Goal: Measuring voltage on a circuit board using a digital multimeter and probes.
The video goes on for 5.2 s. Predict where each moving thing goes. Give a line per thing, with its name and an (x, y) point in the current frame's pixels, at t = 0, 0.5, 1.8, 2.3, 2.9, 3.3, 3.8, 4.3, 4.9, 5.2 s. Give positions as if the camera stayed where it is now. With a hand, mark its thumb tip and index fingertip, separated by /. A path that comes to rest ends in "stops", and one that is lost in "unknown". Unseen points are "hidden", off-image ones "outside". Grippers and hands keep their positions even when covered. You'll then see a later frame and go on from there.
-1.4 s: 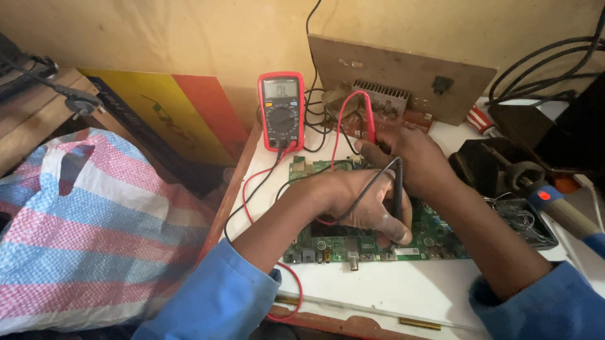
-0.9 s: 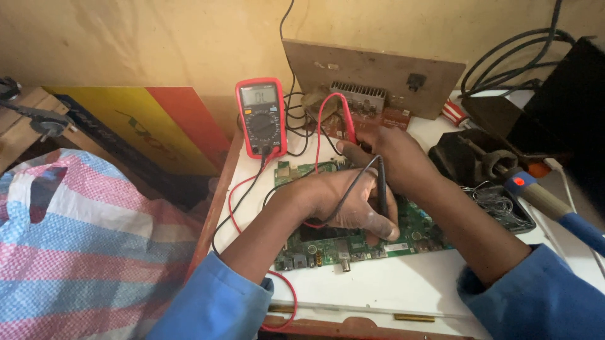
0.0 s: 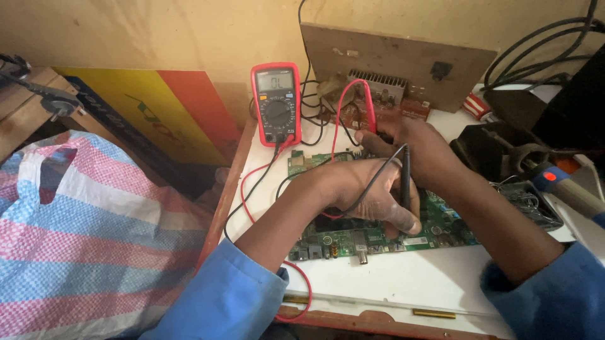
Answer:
red multimeter probe: (372, 118) (374, 93) (369, 121) stops
black multimeter probe: (406, 178) (351, 99) (350, 140) stops
bundle of silver solder wire: (523, 202) (523, 202) (523, 203) (520, 197) (471, 176) (450, 154) (459, 143) (457, 140) (462, 147) (461, 154)
left hand: (414, 228)/(412, 230) (391, 119)/(393, 125) (511, 194)/(484, 186) (523, 165)/(491, 186) (476, 134)/(460, 147) (491, 116)/(495, 137) (470, 98)/(475, 108) (458, 115)/(483, 117) (452, 125)/(478, 125) (470, 136)/(484, 129)
right hand: (355, 135)/(377, 149) (394, 99)/(392, 131) (567, 82)/(506, 127) (536, 118)/(502, 148) (483, 165)/(476, 161) (498, 126)/(491, 134) (474, 160)/(483, 156) (479, 161)/(470, 157) (481, 172)/(469, 165) (488, 156)/(479, 158)

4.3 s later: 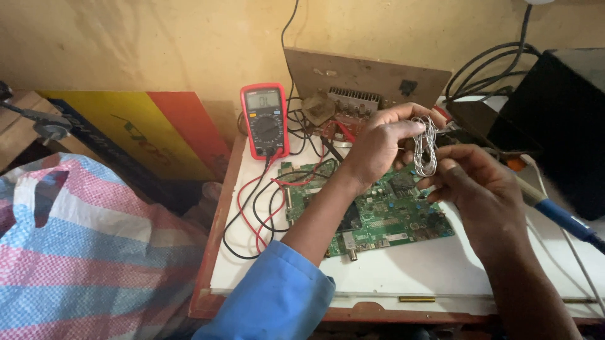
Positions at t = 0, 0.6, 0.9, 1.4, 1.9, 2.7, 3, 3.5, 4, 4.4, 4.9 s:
bundle of silver solder wire: (424, 146) (430, 152) (429, 158) (424, 161) (419, 161) (408, 159) (410, 161) (407, 175) (401, 176) (408, 151) (414, 148)
left hand: (423, 126)/(443, 127) (419, 134)/(440, 134) (434, 143)/(445, 137) (436, 148)/(443, 141) (432, 137)/(430, 145) (408, 140)/(423, 144) (413, 133)/(433, 147) (433, 156)/(431, 167) (438, 156)/(425, 168) (427, 165)/(418, 162) (441, 157)/(427, 161)
right hand: (443, 164)/(436, 160) (446, 173)/(436, 168) (450, 159)/(443, 161) (459, 159)/(455, 162) (468, 156)/(468, 154) (434, 161)/(430, 149) (437, 160)/(439, 164) (439, 165)/(448, 150) (438, 168)/(431, 155) (439, 164)/(434, 170) (456, 155)/(449, 166)

